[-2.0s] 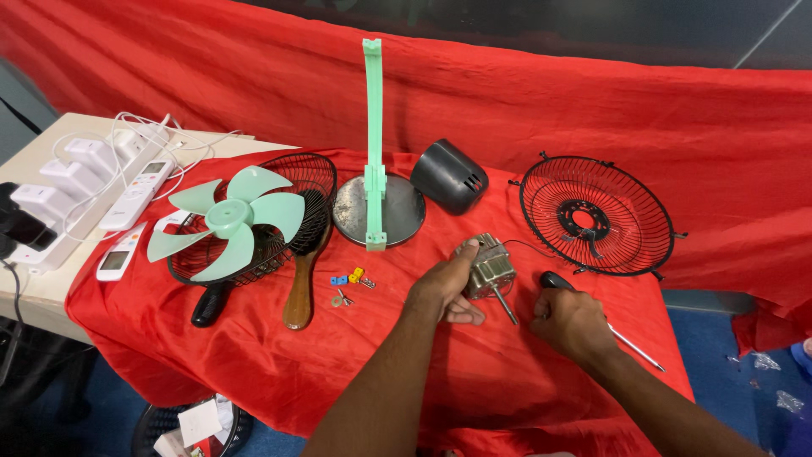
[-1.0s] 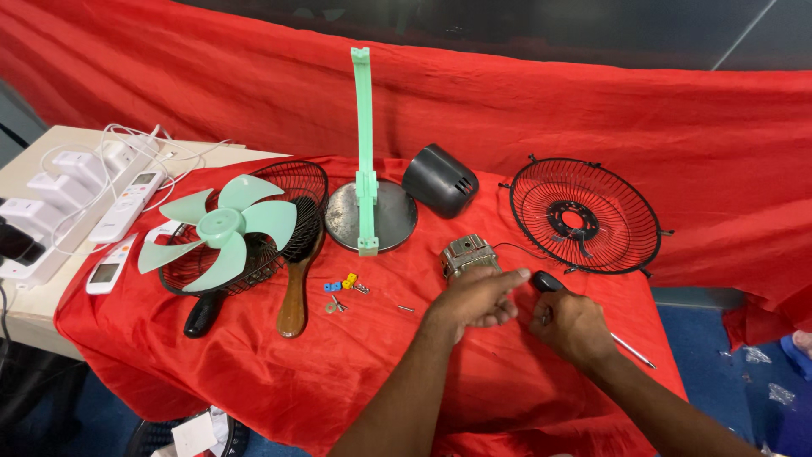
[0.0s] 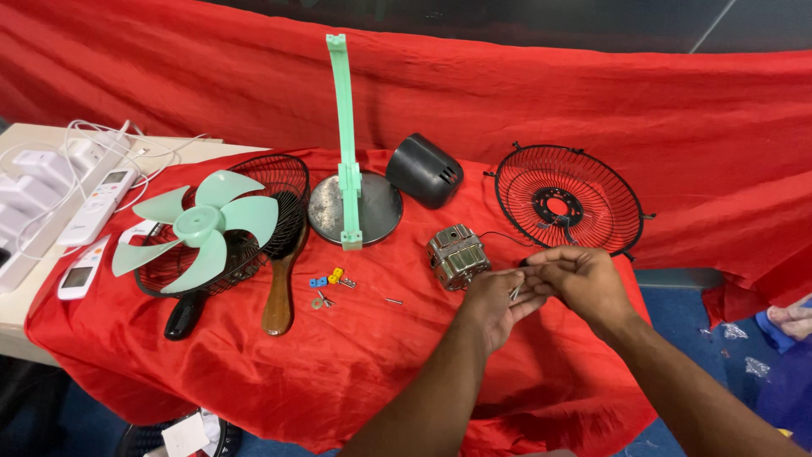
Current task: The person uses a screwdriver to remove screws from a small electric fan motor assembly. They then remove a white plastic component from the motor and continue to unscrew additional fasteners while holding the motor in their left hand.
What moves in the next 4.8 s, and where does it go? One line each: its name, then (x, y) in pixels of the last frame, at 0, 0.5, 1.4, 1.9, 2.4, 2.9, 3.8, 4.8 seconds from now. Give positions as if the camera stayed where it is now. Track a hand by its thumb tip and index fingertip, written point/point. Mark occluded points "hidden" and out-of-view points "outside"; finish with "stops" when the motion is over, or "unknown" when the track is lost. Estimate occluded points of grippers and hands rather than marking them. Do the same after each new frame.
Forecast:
metal fan motor: (458, 256) (458, 256) (458, 256) (459, 253) (462, 253) (481, 268) (498, 300) (498, 291)
black-handled screwdriver: (563, 295) (563, 295) (563, 295) (563, 295) (561, 280) (551, 285) (551, 289) (610, 237)
bunch of silver screws: (515, 293) hidden hidden (383, 310) stops
left hand: (519, 273)/(537, 272) (431, 282)/(436, 274) (381, 290)/(386, 268) (476, 282)/(442, 222) (471, 267)/(458, 241) (476, 247)/(484, 258) (499, 284)/(478, 285) (504, 333)/(492, 258)
right hand: (540, 268)/(530, 261) (534, 271)/(525, 266) (522, 310)/(516, 305) (531, 311)/(526, 307) (554, 308)/(551, 273) (545, 304)/(549, 271) (542, 303)/(546, 279) (596, 217)/(629, 156)

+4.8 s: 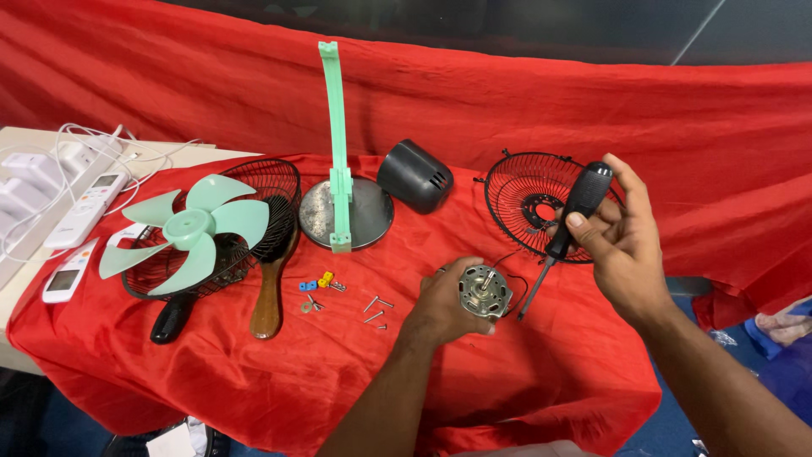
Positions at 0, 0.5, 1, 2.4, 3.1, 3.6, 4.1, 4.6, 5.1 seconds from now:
metal fan motor: (483, 292) (495, 281) (496, 286) (497, 283) (498, 285) (499, 287) (497, 286) (500, 284) (503, 291)
black-handled screwdriver: (570, 225) (583, 221) (564, 222) (531, 239) (526, 238) (539, 243) (539, 249) (550, 254) (539, 241)
left hand: (490, 335)/(478, 261) (504, 313)/(495, 257) (502, 321)/(501, 261) (514, 330)/(491, 259) (507, 331)/(496, 263) (504, 332)/(494, 261) (505, 330)/(490, 262) (506, 330)/(492, 260) (500, 335)/(494, 261)
right hand: (575, 218)/(606, 159) (592, 217)/(645, 146) (567, 222)/(611, 154) (526, 240)/(558, 189) (544, 239)/(542, 187) (561, 231)/(561, 198) (586, 205)/(565, 219) (612, 184)/(588, 226) (564, 181)/(554, 203)

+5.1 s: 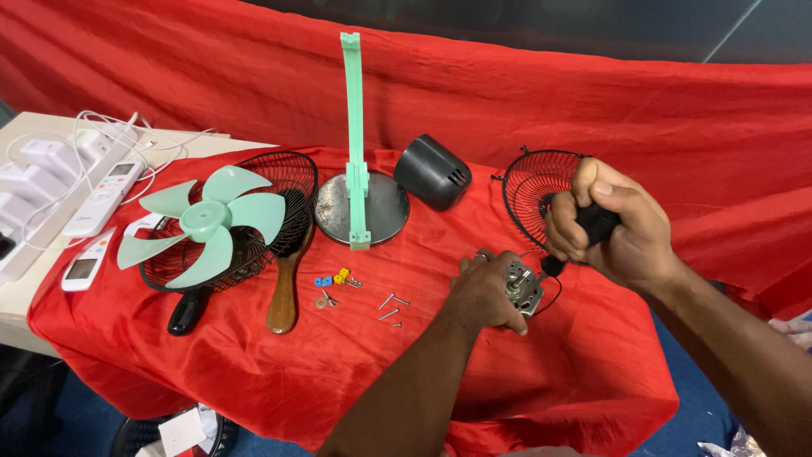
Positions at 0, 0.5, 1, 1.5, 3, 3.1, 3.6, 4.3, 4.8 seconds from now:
black-handled screwdriver: (574, 244) (564, 242) (573, 245) (583, 245) (591, 280) (590, 280) (578, 262) (573, 261) (559, 266)
left hand: (520, 335)/(515, 260) (523, 335)/(515, 261) (517, 336)/(520, 266) (516, 336)/(518, 264) (521, 339)/(520, 268) (522, 339)/(520, 270) (542, 299)/(535, 274) (524, 319)/(516, 304) (528, 316)/(517, 304)
right hand: (603, 183)/(590, 205) (582, 228)/(561, 195) (612, 235)/(594, 200) (591, 222)/(620, 186) (674, 228)/(636, 268) (670, 224)/(637, 268) (620, 203)/(599, 239) (594, 228)/(597, 196) (562, 248)/(573, 225)

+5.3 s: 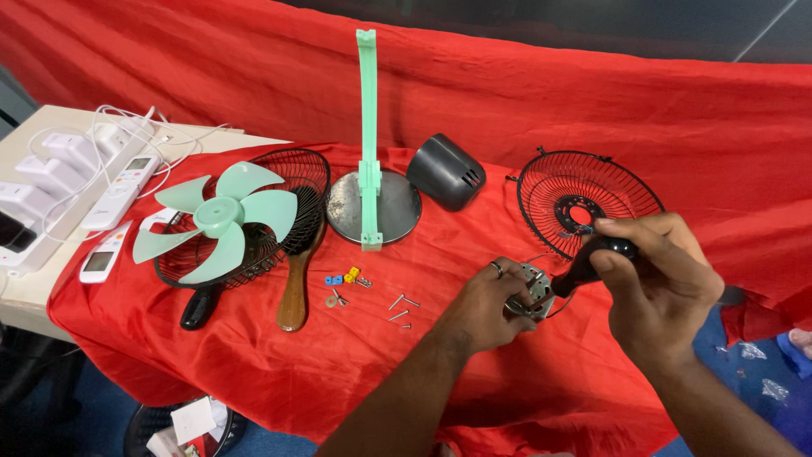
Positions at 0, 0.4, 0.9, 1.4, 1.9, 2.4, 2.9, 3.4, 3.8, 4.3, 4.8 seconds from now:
black-handled screwdriver: (579, 270) (586, 270) (595, 265) (584, 266) (579, 262) (591, 254) (607, 262) (636, 254) (645, 241) (647, 251) (654, 242)
left hand: (530, 329)/(525, 303) (530, 330)/(525, 302) (529, 332)/(522, 305) (530, 329)/(524, 302) (531, 330)/(523, 304) (525, 321)/(521, 305) (528, 318)/(519, 303) (523, 320)/(511, 290) (532, 338)/(504, 265) (527, 328)/(512, 260) (513, 311)/(494, 263)
right hand: (601, 252)/(610, 227) (618, 253)/(614, 234) (666, 247)/(635, 226) (600, 247)/(603, 220) (607, 239)/(599, 217) (647, 228)/(618, 206) (621, 238)/(655, 202) (667, 222)/(695, 191) (679, 210)/(708, 179) (682, 221)/(715, 187) (699, 207)/(730, 166)

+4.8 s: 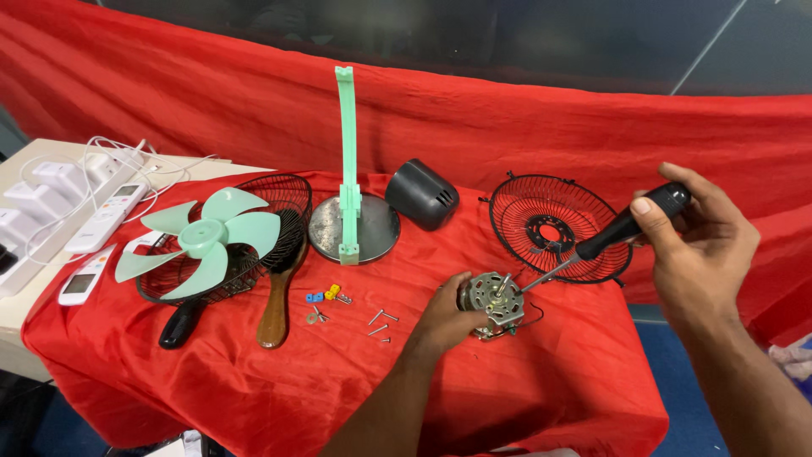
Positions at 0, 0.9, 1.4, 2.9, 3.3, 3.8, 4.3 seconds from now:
black-handled screwdriver: (605, 239) (498, 230) (492, 229) (505, 232) stops
left hand: (490, 318)/(472, 273) (499, 313)/(479, 308) (493, 311)/(481, 303) (497, 305)/(475, 296) stops
right hand: (638, 204)/(661, 169) (499, 221)/(502, 175) (495, 220)/(495, 178) (510, 207)/(510, 192) (510, 209)/(509, 184) (517, 213)/(508, 188) (514, 205)/(513, 190)

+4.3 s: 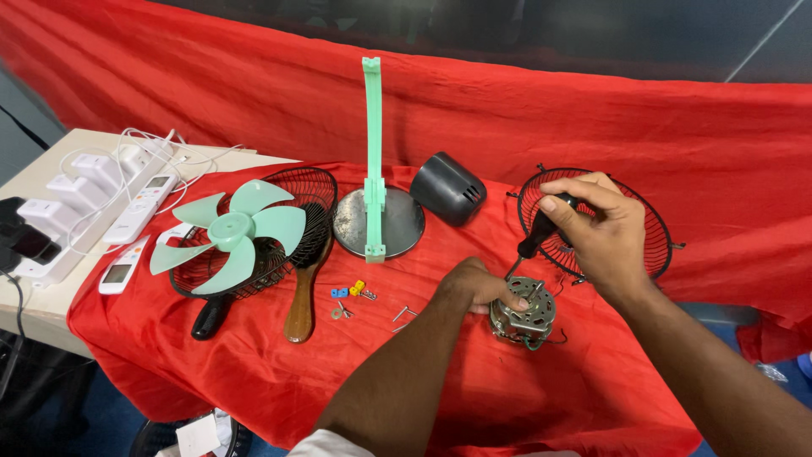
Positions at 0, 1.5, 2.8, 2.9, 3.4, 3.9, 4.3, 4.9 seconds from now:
left hand: (524, 304)/(502, 292) (533, 311)/(494, 295) (535, 320)/(501, 307) stops
right hand: (548, 207)/(548, 190) (573, 214)/(552, 203) (571, 207)/(548, 201) (570, 205)/(550, 204) (547, 216)/(538, 208) (553, 212)/(534, 202) (547, 214)/(536, 211) (550, 211)/(545, 207)

